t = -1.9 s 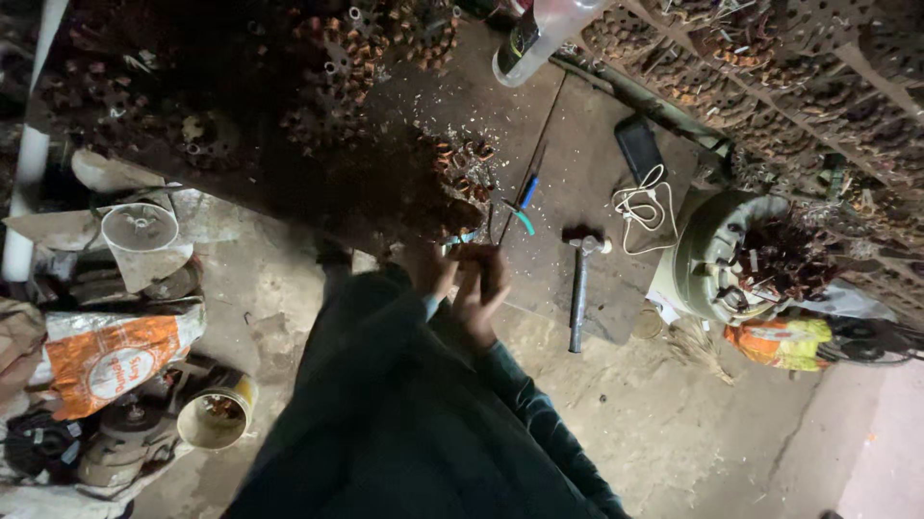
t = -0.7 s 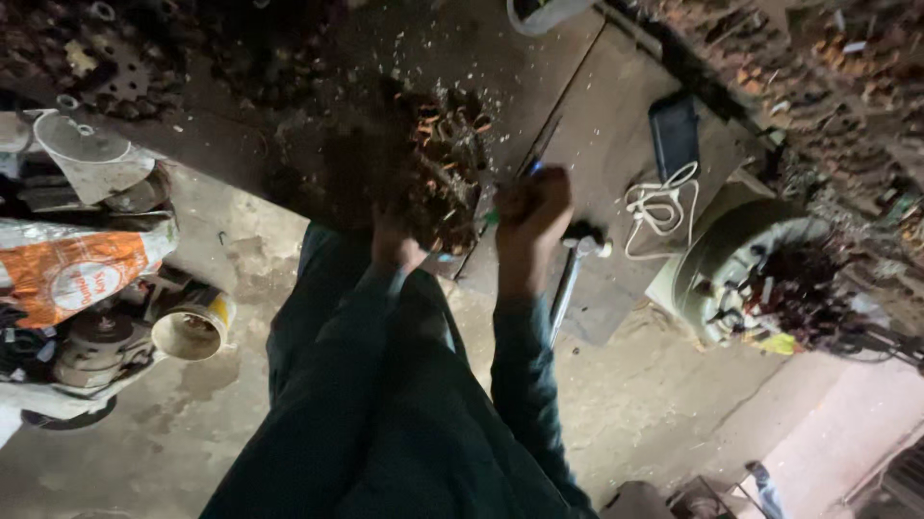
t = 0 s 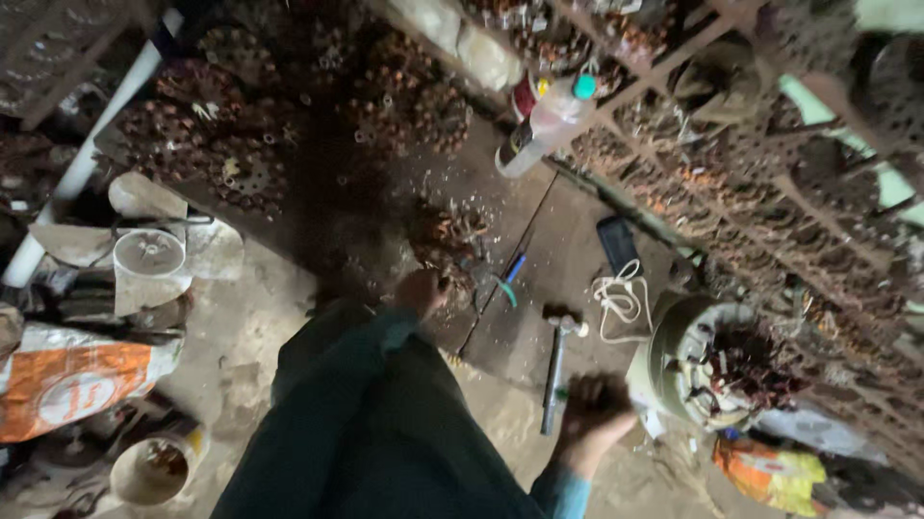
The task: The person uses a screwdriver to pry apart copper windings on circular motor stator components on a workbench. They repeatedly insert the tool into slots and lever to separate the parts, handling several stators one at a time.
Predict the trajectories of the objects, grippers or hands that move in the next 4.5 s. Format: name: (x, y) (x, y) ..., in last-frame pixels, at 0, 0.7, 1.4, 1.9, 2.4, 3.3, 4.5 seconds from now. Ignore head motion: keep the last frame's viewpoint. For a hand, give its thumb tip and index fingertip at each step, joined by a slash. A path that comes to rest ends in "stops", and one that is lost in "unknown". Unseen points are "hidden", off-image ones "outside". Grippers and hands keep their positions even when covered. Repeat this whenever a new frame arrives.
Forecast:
green-handled screwdriver: (560, 394) (485, 359) (430, 355) (445, 349) (435, 288) (392, 298) (415, 267)
copper-wound stator with green marks: (446, 284) (486, 232) stops
stator with dark windings: hidden (349, 185) hidden hidden (398, 247) stops
left hand: (458, 280)/(444, 283) (374, 220)/(369, 221) (369, 225)/(377, 207) (394, 238)/(414, 229) (378, 266)/(396, 240) (373, 268)/(397, 228) (392, 237)/(391, 231)
right hand: (630, 383)/(613, 393) (519, 372)/(513, 371) (433, 377)/(427, 370) (419, 366)/(452, 347) (433, 301)/(441, 292) (362, 331)/(393, 300) (411, 277)/(409, 261)

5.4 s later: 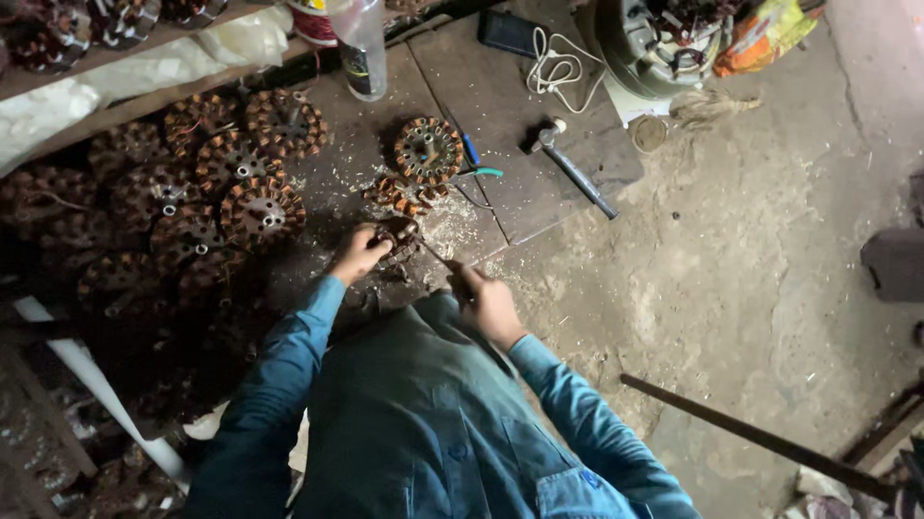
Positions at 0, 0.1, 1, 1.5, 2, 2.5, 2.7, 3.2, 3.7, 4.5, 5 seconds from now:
green-handled screwdriver: (449, 264) (442, 263) (420, 256) (415, 252) (454, 236) (438, 225) (433, 226) (420, 256) (427, 268) (430, 222) (435, 268)
left hand: (395, 240)/(392, 233) (396, 239)/(390, 232) (402, 229)/(398, 220) (395, 234)/(391, 222) (412, 235)/(392, 207) (401, 268)/(382, 236) (400, 272)/(371, 223) (393, 284)/(371, 235) (388, 275)/(377, 221) (392, 235)/(387, 236) (381, 246)/(381, 246)
right hand: (453, 291)/(452, 270) (454, 284)/(448, 267) (431, 271)/(420, 255) (422, 282)/(416, 257) (460, 246)/(456, 236) (444, 229)/(433, 225) (440, 231)/(430, 227) (425, 275)/(417, 259) (442, 297)/(432, 265) (429, 214)/(433, 214) (443, 285)/(443, 266)

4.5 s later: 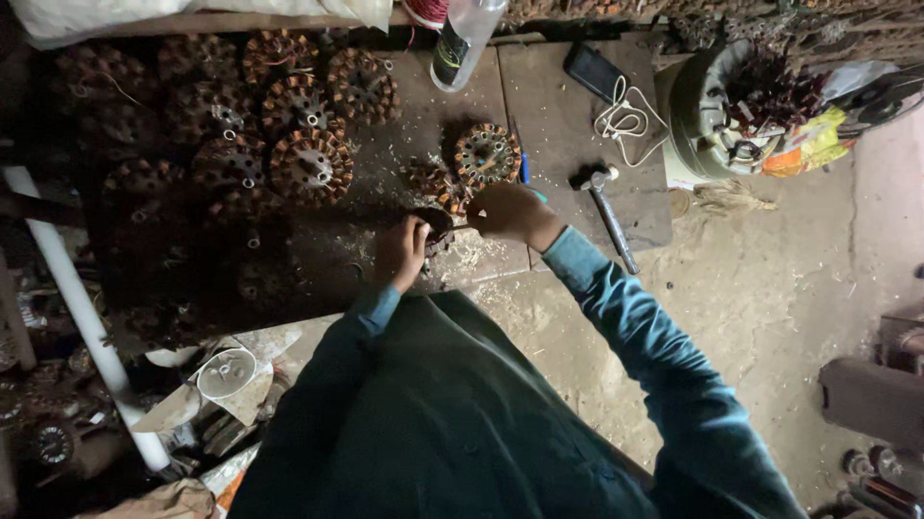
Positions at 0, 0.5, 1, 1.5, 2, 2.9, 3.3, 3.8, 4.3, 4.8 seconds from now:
green-handled screwdriver: (469, 225) (456, 269) (472, 267) (476, 223) (453, 260) (458, 216) (453, 269) (473, 254) (464, 219) (458, 227)
left hand: (427, 225)/(421, 225) (410, 232)/(409, 232) (437, 226)/(425, 225) (423, 223)/(419, 224) (401, 221)/(396, 217) (415, 230)/(404, 224) (410, 236)/(403, 231) (412, 227)/(409, 227) (409, 244)/(406, 235) (414, 245)/(406, 233)
right hand: (472, 217)/(474, 218) (459, 288)/(464, 270) (482, 287)/(480, 269) (479, 225)/(480, 226) (460, 281)/(460, 258) (462, 228)/(470, 228) (451, 290)/(455, 264) (482, 265)/(483, 264) (472, 226)/(481, 224) (453, 231)/(467, 230)

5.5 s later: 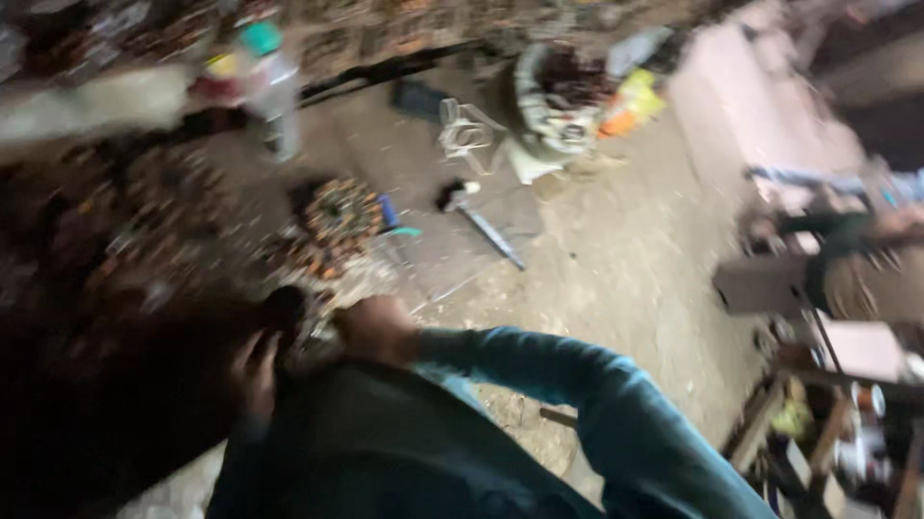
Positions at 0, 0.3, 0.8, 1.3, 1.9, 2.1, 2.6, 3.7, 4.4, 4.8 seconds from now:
green-handled screwdriver: (332, 320) (338, 313) (366, 304) (354, 317) (364, 293) (356, 283) (341, 321) (347, 278) (342, 313) (368, 303)
stator with dark windings: (287, 320) (284, 316) (323, 288) (325, 301) (322, 294) (321, 295) (308, 303) (307, 294) (302, 295) (311, 294)
left hand: (274, 336)/(265, 325) (257, 350)/(252, 329) (305, 280)/(299, 272) (304, 287)/(311, 280) (322, 287)/(310, 287) (315, 291)/(304, 293) (295, 300)/(292, 303) (282, 295)/(280, 295) (267, 277)/(261, 275) (331, 297)/(313, 289)
right hand: (348, 341)/(357, 334) (351, 334)/(356, 328) (369, 317)/(374, 315) (369, 348)/(357, 307) (378, 302)/(365, 292) (359, 286)/(349, 283) (358, 345)/(352, 322) (348, 285)/(344, 282) (363, 345)/(346, 319) (382, 311)/(375, 300)

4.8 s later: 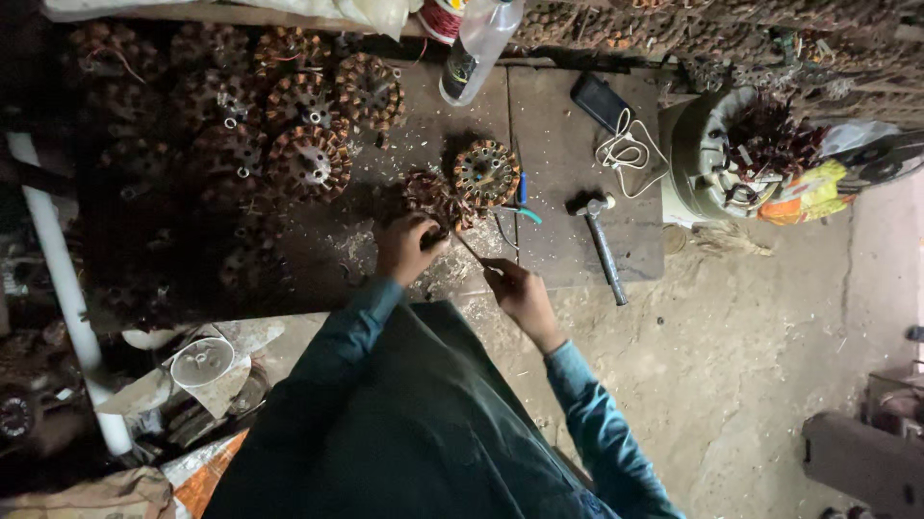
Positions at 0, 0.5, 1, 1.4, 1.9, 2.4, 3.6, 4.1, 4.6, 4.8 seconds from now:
green-handled screwdriver: (479, 261) (449, 242) (423, 274) (431, 264) (433, 267) (441, 253) (448, 217) (430, 257) (458, 232) (456, 217)
stator with dark windings: (430, 231) (415, 235) (406, 236) (415, 230) (416, 229) (423, 225) (421, 224) (417, 231) (418, 224) (411, 221)
left hand: (446, 241)/(433, 228) (398, 227)/(394, 226) (389, 237)/(384, 233) (410, 223)/(399, 216) (407, 230)/(396, 224) (410, 230)/(414, 220) (428, 252)/(403, 210) (404, 263)/(404, 213) (423, 229)/(410, 227) (415, 236)/(406, 231)
right hand: (488, 274)/(486, 262) (449, 245)/(447, 243) (421, 301)/(429, 285) (430, 288)/(438, 285) (434, 287)/(440, 280) (445, 271)/(448, 264) (462, 226)/(450, 220) (443, 281)/(427, 251) (487, 249)/(464, 232) (473, 224)/(465, 220)

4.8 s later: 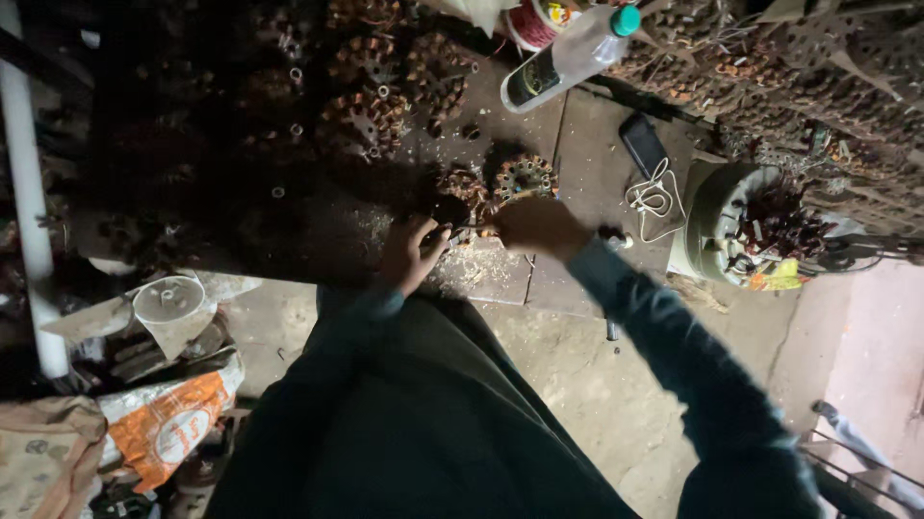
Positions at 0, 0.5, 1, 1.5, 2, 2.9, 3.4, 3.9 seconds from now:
green-handled screwdriver: (488, 226) (469, 250) (465, 258) (469, 216) (455, 256) (482, 236) (458, 249) (464, 232)
stator with dark windings: (448, 221) (448, 222) (435, 227) (441, 222) (438, 230) (441, 222) (430, 237) (432, 224)
left hand: (449, 237)/(440, 229) (435, 240)/(432, 239) (440, 239)/(430, 221) (431, 228)/(430, 208) (417, 221)/(424, 203) (436, 227)/(429, 222) (414, 249)/(420, 224) (426, 219)/(415, 209)
right hand: (504, 237)/(496, 231) (477, 297)/(479, 255) (485, 283)/(470, 256) (486, 233)/(481, 226) (471, 282)/(463, 255) (492, 243)/(473, 226) (469, 274)/(462, 247) (472, 256)/(467, 226)

